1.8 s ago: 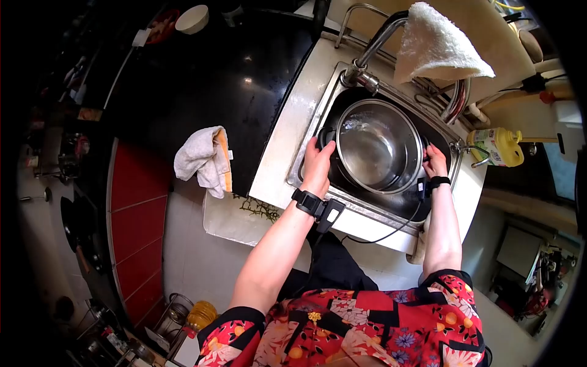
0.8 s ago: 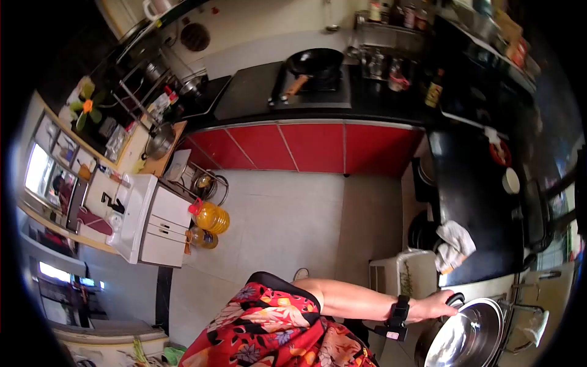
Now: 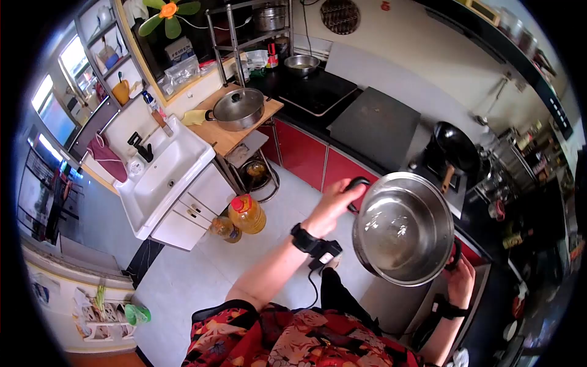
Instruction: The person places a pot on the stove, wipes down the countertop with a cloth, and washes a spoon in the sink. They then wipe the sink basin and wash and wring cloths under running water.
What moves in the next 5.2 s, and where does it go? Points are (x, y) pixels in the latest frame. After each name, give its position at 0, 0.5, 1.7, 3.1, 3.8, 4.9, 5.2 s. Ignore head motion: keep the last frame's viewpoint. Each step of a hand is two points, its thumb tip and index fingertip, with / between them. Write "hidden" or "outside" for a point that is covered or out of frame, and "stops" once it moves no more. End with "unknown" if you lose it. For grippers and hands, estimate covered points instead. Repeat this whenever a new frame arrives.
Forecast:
stainless steel pot with black handles: (404, 228) (346, 112) (330, 75) (333, 79) (337, 80) (332, 75) (332, 75)
left hand: (364, 184)/(366, 183) (296, 84)/(297, 91) (302, 52)/(305, 61) (205, 113)/(200, 108) (202, 114)/(196, 110) (196, 120)/(190, 119) (196, 119)/(190, 117)
right hand: (462, 257)/(456, 247) (403, 117)/(394, 112) (363, 78)/(360, 77) (342, 66)/(338, 65) (346, 60)/(346, 51) (332, 62)/(341, 59) (339, 66)/(342, 60)

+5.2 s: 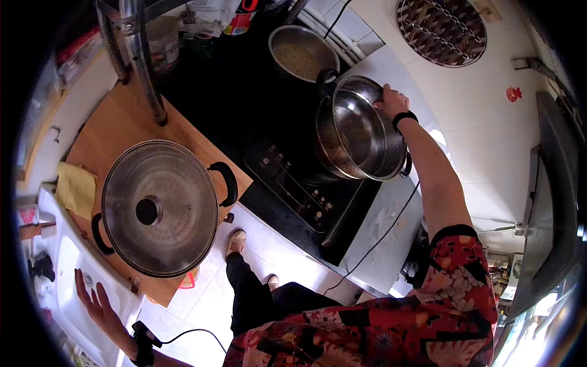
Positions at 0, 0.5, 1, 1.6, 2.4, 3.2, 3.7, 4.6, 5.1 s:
stainless steel pot with black handles: (363, 128) (348, 159) (348, 159) (348, 159) (348, 159) (348, 159) (348, 159) (348, 159) hidden
steel steamer tier with glass lid: (160, 208) (160, 208) (160, 208) (152, 218) (403, 123) (383, 123) (383, 121) (383, 121) hidden
left hand: (93, 282)/(77, 268) (92, 281)/(75, 266) (102, 259)/(94, 246) (87, 255)/(86, 242) (373, 60)/(370, 54) (353, 64)/(356, 64) (413, 118)/(410, 101) outside outside
right hand: (375, 100)/(387, 91) (396, 112)/(395, 82) (324, 180)/(308, 164) (237, 192)/(230, 181) (433, 174)/(434, 167) (422, 163)/(421, 165) (445, 202)/(440, 190) outside outside

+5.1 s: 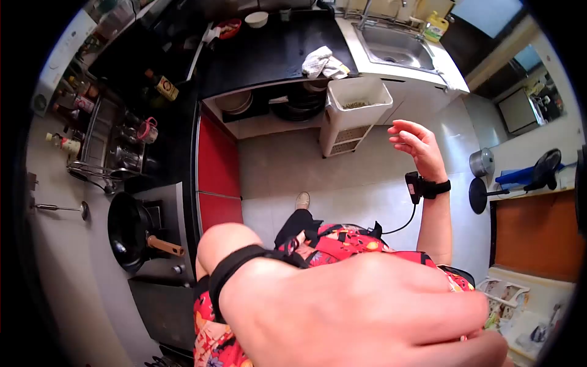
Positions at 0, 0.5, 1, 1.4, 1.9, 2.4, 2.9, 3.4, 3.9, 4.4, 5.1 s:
white cloth with orange trim: (324, 63) (324, 63) (324, 63) (324, 63) (324, 63) (327, 63) (335, 53) (325, 26) (331, 33) (337, 63) (275, 44)
left hand: outside/(484, 353) (329, 25)/(345, 20) (339, 55)/(339, 48) (348, 52)/(347, 48) (347, 48)/(346, 49) (345, 63)/(344, 54) (338, 54)/(345, 45) (327, 22)/(326, 17) (336, 33)/(336, 27) (336, 62)/(340, 54) (278, 37)/(272, 33)
right hand: (406, 129)/(397, 121) (395, 92)/(391, 90) (395, 59)/(391, 60) (388, 61)/(383, 62) (382, 54)/(378, 56) (365, 52)/(361, 54) (354, 54)/(352, 55) (353, 48)/(352, 48) (362, 46)/(360, 48) (364, 39)/(362, 40) (351, 36)/(348, 37)

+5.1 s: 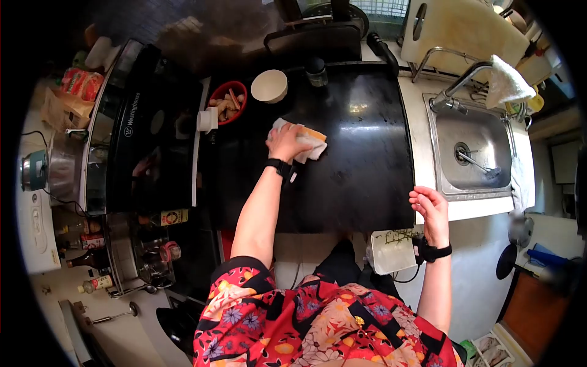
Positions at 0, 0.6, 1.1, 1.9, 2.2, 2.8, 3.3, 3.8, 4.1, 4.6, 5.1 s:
small white bowl: (270, 86) (270, 88) (415, 135) (455, 149) (387, 189) (323, 232) (363, 213) hidden hidden hidden hidden
left hand: (305, 140)/(295, 125) (275, 98)/(275, 91) (395, 144)/(398, 120) (428, 154)/(433, 128) (363, 201)/(356, 178) (319, 236)/(311, 227) (354, 209)/(349, 197) (360, 183)/(356, 176) (355, 180)/(353, 173) (350, 187)/(347, 179) (308, 230)/(300, 226)
right hand: (420, 193)/(417, 185) (419, 194)/(416, 188) (431, 158)/(431, 147) (474, 205)/(469, 196) (478, 218)/(475, 209) (362, 236)/(360, 218) (369, 242)/(368, 228) (387, 236)/(386, 224) (398, 232)/(396, 220) (398, 242)/(396, 228) (389, 256)/(385, 242)

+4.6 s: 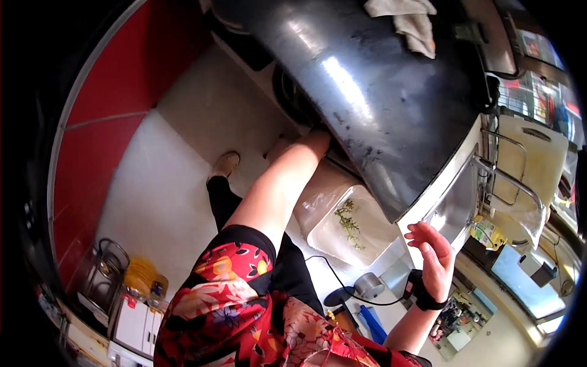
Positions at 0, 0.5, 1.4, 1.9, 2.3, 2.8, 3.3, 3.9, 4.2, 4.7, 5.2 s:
white cloth with orange trim: (407, 18) (407, 18) (414, 9) outside outside (415, 98) (394, 232) (459, 138) (449, 135) (417, 202) (402, 140)
left hand: (355, 111)/(358, 102) (269, 97)/(264, 80) (421, 34)/(432, 13) (440, 1)/outside (436, 10)/(452, 5) (418, 106)/(440, 109) (400, 230)/(415, 232) (470, 141)/(482, 134) (455, 147)/(468, 135) (418, 204)/(431, 211) (389, 162)/(404, 169)
right hand: (423, 241)/(420, 220) (424, 257)/(419, 231) (528, 238)/(526, 210) (534, 206)/(526, 182) (506, 240)/(501, 221) (463, 279)/(461, 262) (428, 302)/(427, 286) (429, 292)/(427, 279) (428, 286)/(425, 274) (423, 289)/(419, 277) (410, 307)/(409, 296)

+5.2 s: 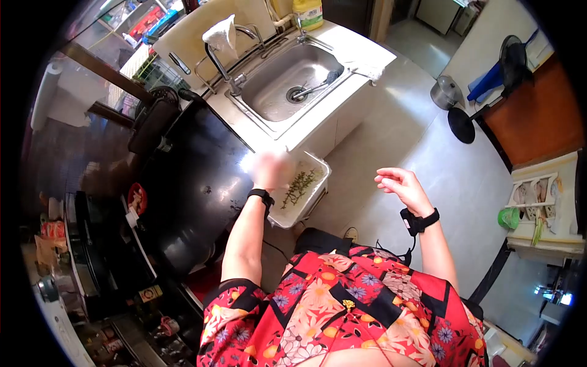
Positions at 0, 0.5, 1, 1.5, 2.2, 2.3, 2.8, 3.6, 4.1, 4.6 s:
white cloth with orange trim: (266, 165) (262, 174) (254, 205) (241, 206) (296, 139) (294, 140) (264, 112) (190, 111) (162, 125) (176, 115)
plain white cloth: (364, 61) (364, 61) (364, 61) (352, 68) (312, 97) (310, 105) (318, 93) (320, 86) (320, 85) (313, 84)
left hand: (281, 178)/(284, 162) (266, 185)/(263, 170) (255, 217)/(251, 202) (240, 210)/(227, 204) (308, 146)/(290, 126) (306, 143)/(291, 123) (264, 113)/(260, 98) (200, 114)/(197, 105) (159, 128)/(148, 131) (174, 115)/(165, 117)
right hand: (383, 177)/(379, 170) (381, 178)/(376, 169) (373, 117)/(371, 107) (368, 102)/(358, 79) (327, 88)/(319, 78) (324, 99)/(314, 88) (337, 92)/(328, 82) (341, 86)/(335, 79) (344, 88)/(337, 80) (338, 88)/(331, 81)

